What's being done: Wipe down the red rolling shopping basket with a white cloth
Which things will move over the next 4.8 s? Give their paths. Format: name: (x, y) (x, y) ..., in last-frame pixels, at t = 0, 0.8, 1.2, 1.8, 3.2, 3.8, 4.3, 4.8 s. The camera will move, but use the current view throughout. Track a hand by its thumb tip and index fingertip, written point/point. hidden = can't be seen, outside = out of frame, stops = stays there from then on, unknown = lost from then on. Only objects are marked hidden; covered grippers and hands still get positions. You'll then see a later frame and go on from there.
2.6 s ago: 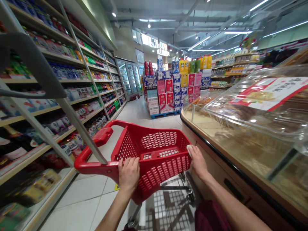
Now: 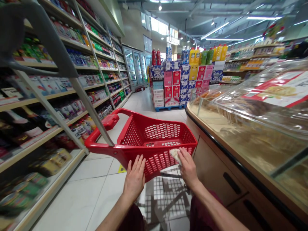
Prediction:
white cloth: (175, 154) (155, 154) (141, 154) (131, 177) (149, 145) (121, 120) (99, 124) (87, 115)
left hand: (142, 174)/(146, 160) (129, 181)/(133, 165) (123, 183)/(125, 167) (113, 185)/(116, 169) (106, 158)/(103, 144) (104, 156)/(108, 144) (101, 159)/(107, 146) (101, 161)/(107, 147)
right hand: (182, 165)/(175, 155) (163, 163)/(156, 156) (151, 163)/(143, 157) (133, 170)/(126, 167) (152, 148)/(146, 142) (134, 127)/(123, 117) (106, 136)/(94, 134) (98, 126)/(84, 121)

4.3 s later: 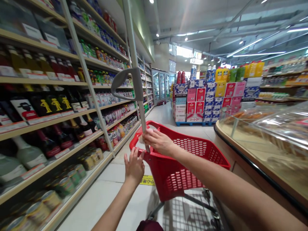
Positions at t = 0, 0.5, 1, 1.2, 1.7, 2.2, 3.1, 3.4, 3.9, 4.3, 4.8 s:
white cloth: (145, 133) (141, 125) (154, 150) (171, 157) (199, 161) (227, 164) (211, 164) (218, 164) (220, 165) (219, 164) (207, 162)
left hand: (140, 162)/(144, 152) (139, 165)/(144, 153) (142, 163)/(144, 153) (143, 164)/(143, 152) (163, 166)/(165, 154) (164, 165)/(164, 154) (168, 169)/(168, 156) (168, 170)/(168, 157) stops
right hand: (149, 143)/(141, 140) (147, 134)/(138, 129) (161, 155)/(156, 149) (182, 163)/(176, 156) (203, 169)/(197, 161) (227, 171)/(221, 162) (218, 175)/(210, 164) (222, 175)/(216, 165) (219, 174)/(215, 163) (218, 174)/(214, 162) (214, 174)/(206, 161)

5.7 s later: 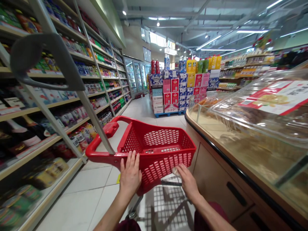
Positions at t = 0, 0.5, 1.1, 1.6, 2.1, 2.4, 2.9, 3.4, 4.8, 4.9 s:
white cloth: (176, 171) (165, 156) (150, 176) (132, 166) (109, 156) (115, 174) (154, 149) (171, 148) (161, 148) (155, 148)
left hand: (139, 168)/(138, 154) (137, 172)/(138, 157) (126, 185)/(129, 169) (116, 189)/(117, 172) (107, 191)/(110, 172) (102, 189)/(105, 171) (112, 169)/(115, 153) (126, 165)/(127, 151) (135, 165)/(134, 149) (136, 165)/(135, 149)
right hand: (184, 171)/(176, 163) (174, 167)/(167, 158) (154, 172)/(147, 167) (140, 169)/(131, 163) (119, 167)/(112, 161) (121, 175)/(114, 171) (158, 154)/(151, 147) (174, 153)/(167, 147) (168, 156)/(160, 147) (163, 157)/(154, 147)

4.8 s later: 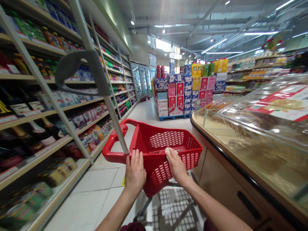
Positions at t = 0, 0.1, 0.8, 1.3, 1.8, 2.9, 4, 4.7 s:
red rolling shopping basket: (160, 154) (159, 153) (162, 152) (161, 150) (162, 152) (153, 146) (153, 147) (150, 147)
white cloth: (168, 151) (162, 151) (140, 152) (125, 113) (132, 129) (169, 144) (160, 140) (167, 143)
left hand: (143, 168)/(142, 152) (144, 168)/(143, 152) (121, 163)/(121, 149) (127, 166)/(128, 150) (132, 165)/(133, 149) (138, 147)/(134, 139) (155, 156)/(154, 142) (168, 149)/(166, 136)
right hand: (175, 160)/(167, 150) (170, 161)/(161, 151) (146, 165)/(139, 156) (136, 128)/(122, 121) (142, 139)/(130, 133) (176, 154)/(166, 144) (169, 149)/(161, 141) (170, 138)/(170, 126)

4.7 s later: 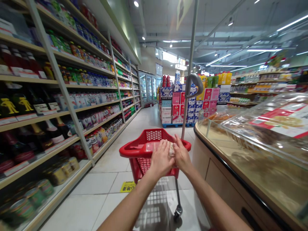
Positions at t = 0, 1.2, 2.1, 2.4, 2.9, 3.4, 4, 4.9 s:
white cloth: (171, 150) (131, 151) (169, 155) (157, 153) (163, 155) (150, 153) (162, 152) (162, 154)
left hand: (172, 156)/(170, 143) (133, 153)/(135, 145) (165, 160)/(167, 151) (152, 157)/(154, 148) (157, 159)/(161, 150) (144, 158)/(147, 149) (157, 156)/(161, 148) (158, 159)/(160, 150)
right hand: (175, 145)/(175, 134) (177, 150)/(174, 143) (179, 154)/(176, 145) (178, 154)/(175, 145) (178, 153)/(175, 150) (180, 156)/(177, 151) (185, 156)/(183, 146) (185, 157)/(183, 146)

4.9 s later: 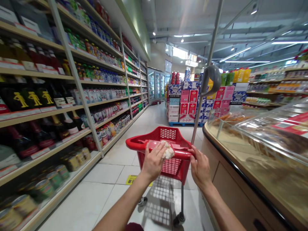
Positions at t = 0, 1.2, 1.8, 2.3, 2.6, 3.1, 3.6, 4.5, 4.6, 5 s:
white cloth: (168, 152) (169, 152) (182, 156) (179, 153) (139, 146) (150, 145) (163, 149) (163, 151) (172, 154) (151, 148)
left hand: (164, 157)/(166, 148) (165, 155)/(166, 145) (177, 160)/(180, 149) (175, 157)/(177, 147) (138, 150)/(140, 141) (151, 149)/(152, 141) (160, 152)/(163, 144) (160, 155)/(163, 146) (168, 158)/(170, 149) (147, 152)/(150, 143)
right hand: (192, 156)/(191, 146) (192, 158)/(191, 148) (193, 158)/(192, 148) (195, 159)/(193, 149) (197, 159)/(195, 149) (199, 159)/(197, 149) (201, 159)/(199, 148) (200, 160)/(198, 150) (200, 160)/(199, 150) (199, 158)/(198, 148)

